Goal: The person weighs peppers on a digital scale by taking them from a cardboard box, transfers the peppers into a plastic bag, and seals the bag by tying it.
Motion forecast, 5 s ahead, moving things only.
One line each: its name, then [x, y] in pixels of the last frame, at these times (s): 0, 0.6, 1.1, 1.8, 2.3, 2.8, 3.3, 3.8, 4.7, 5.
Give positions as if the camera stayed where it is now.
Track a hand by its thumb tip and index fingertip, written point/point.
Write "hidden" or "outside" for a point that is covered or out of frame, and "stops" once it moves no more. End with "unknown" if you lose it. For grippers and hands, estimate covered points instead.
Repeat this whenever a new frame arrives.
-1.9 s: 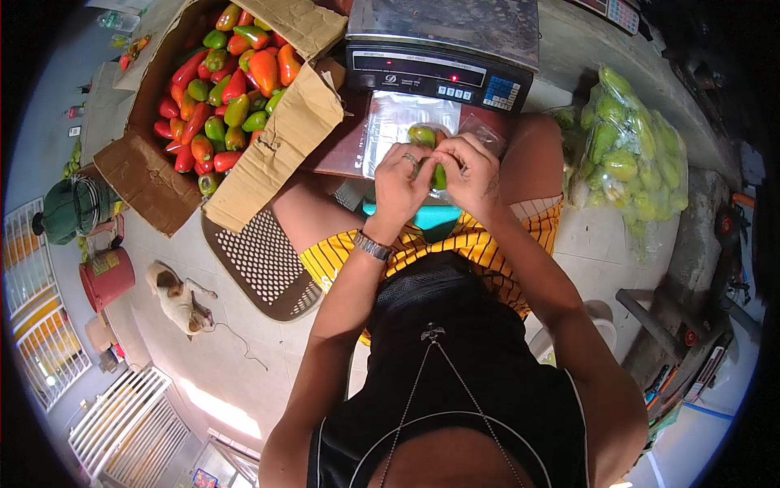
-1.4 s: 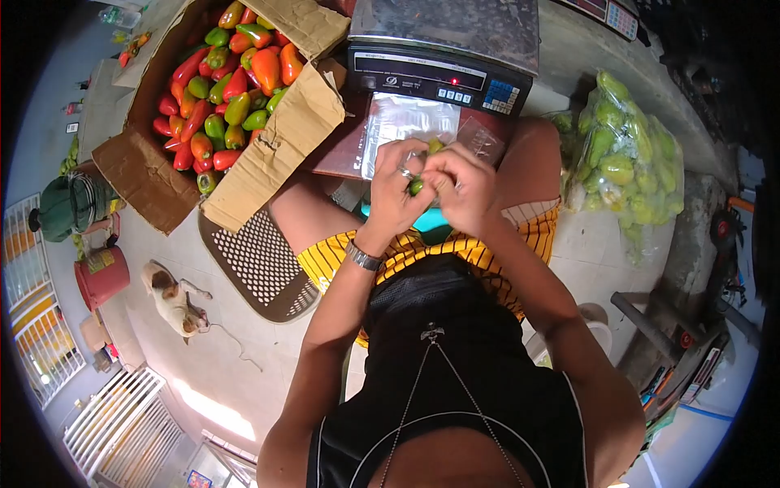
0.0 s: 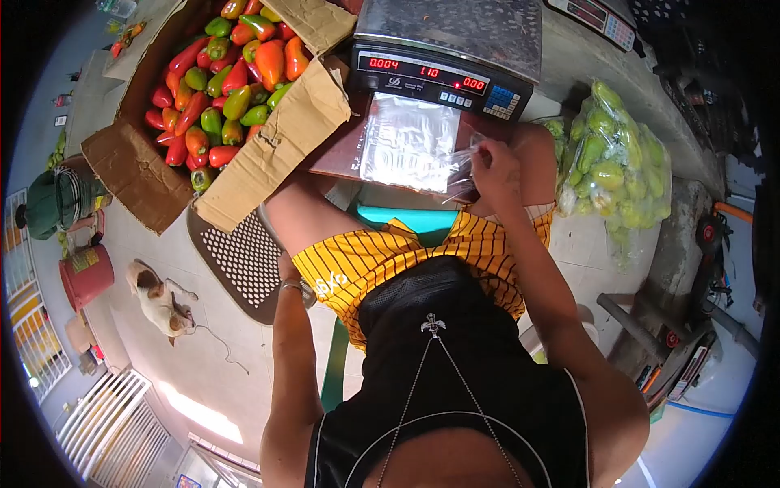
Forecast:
empty clear plastic bag: [463, 168] [480, 162] [460, 185] [424, 177] [434, 185] [429, 185] [431, 182] [434, 184] stops
left hand: [306, 252]/[300, 253] [287, 200]/[293, 200] [409, 174]/[413, 176] [397, 180]/[404, 176] [423, 173]/[420, 176] [419, 178]/[414, 182] [419, 183]/[413, 189] [415, 182]/[411, 186] [423, 193]/[419, 193] [416, 186]/[404, 196]
right hand: [473, 154]/[478, 149] [517, 166]/[512, 149] [505, 190]/[502, 174] [436, 159]/[434, 154] [440, 158]/[442, 149] [443, 159]/[451, 153] [439, 161]/[446, 156] [459, 150]/[470, 142] [441, 169]/[443, 165] [463, 140]/[475, 132]

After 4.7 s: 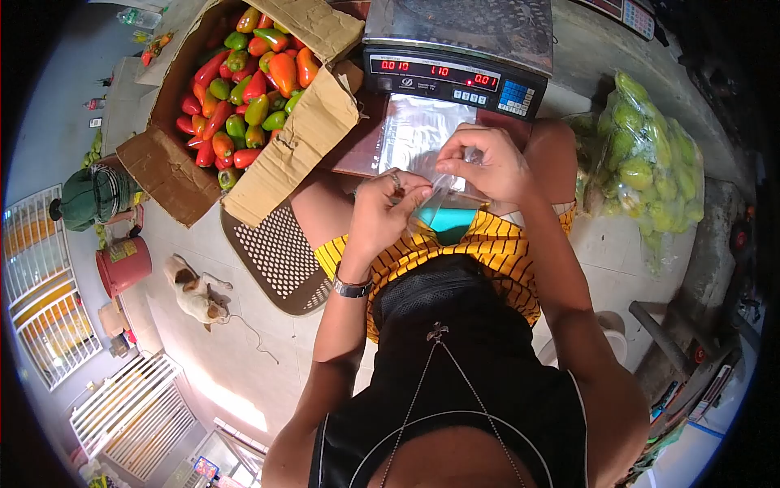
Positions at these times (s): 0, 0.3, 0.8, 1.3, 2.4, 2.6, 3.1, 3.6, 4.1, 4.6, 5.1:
empty clear plastic bag: [439, 187] [443, 185] [443, 167] [435, 175] [433, 184] [432, 188] [428, 177] [434, 165] [434, 164] [420, 169] [425, 161]
left hand: [427, 191]/[425, 190] [422, 184]/[410, 193] [433, 199]/[417, 207] [423, 190]/[413, 192] [430, 195]/[417, 191] [420, 194]/[414, 192] [427, 208]/[419, 190] [415, 198]/[418, 145] [421, 182]/[418, 171] [398, 190]/[402, 164] [409, 183]/[413, 177]
right hand: [442, 167]/[445, 162] [461, 137]/[473, 128] [428, 191]/[433, 195] [439, 192]/[445, 191] [451, 175]/[448, 158] [449, 179]/[445, 167] [454, 162]/[459, 151] [443, 164]/[449, 160] [439, 171]/[438, 160] [450, 180]/[440, 165] [449, 166]/[445, 156]

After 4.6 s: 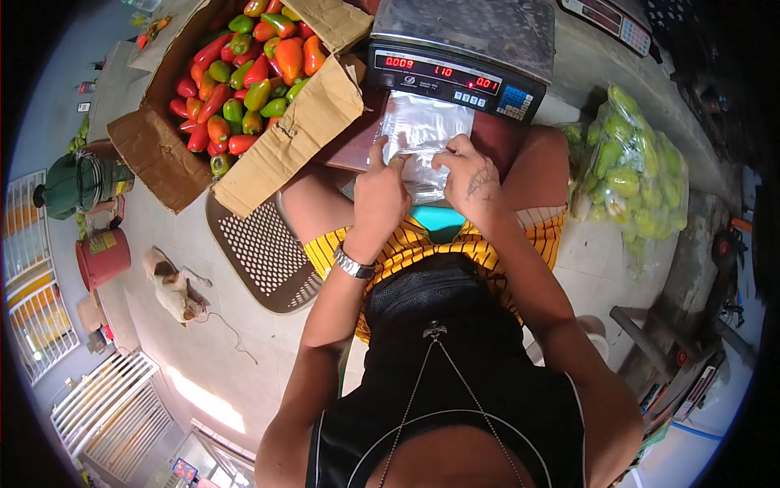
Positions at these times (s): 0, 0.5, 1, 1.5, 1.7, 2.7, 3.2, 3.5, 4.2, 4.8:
empty clear plastic bag: [420, 165] [426, 157] [419, 145] [414, 153] [384, 140] [371, 161] [372, 158] [372, 162] [365, 153] [370, 150]
pair of orange peppers: [297, 57] [297, 57] [297, 57] [297, 57] [297, 57] [276, 68] [276, 69] [342, 86] [434, 133] [438, 133]
left hand: [397, 185]/[403, 159] [408, 179]/[413, 173] [415, 169]/[411, 156] [393, 173]/[393, 149] [381, 172]/[370, 141] [367, 180]/[360, 156] [366, 179]/[361, 156] [365, 179]/[362, 157] [366, 178]/[364, 163] [367, 179]/[367, 165]
right hand: [449, 178]/[440, 162] [449, 163]/[446, 154] [427, 178]/[436, 125] [428, 164]/[427, 133] [384, 136]/[387, 102] [283, 91]/[260, 64] [268, 85]/[274, 55] [328, 99]/[340, 67] [427, 152]/[430, 123] [426, 152]/[436, 121]

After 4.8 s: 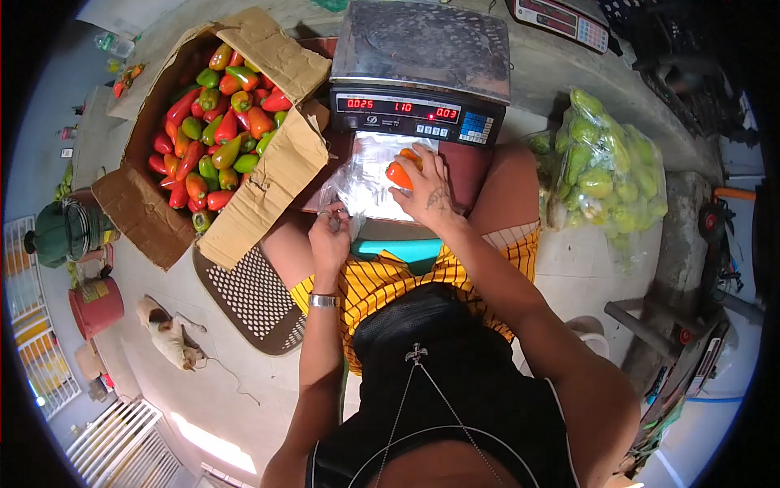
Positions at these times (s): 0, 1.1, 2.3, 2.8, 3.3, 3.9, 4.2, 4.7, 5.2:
right hand: [395, 189]/[400, 158] [506, 99]/[495, 97] [508, 100]/[496, 95] [509, 86]/[490, 84] [502, 88]/[488, 87] [508, 86]/[488, 87] unknown

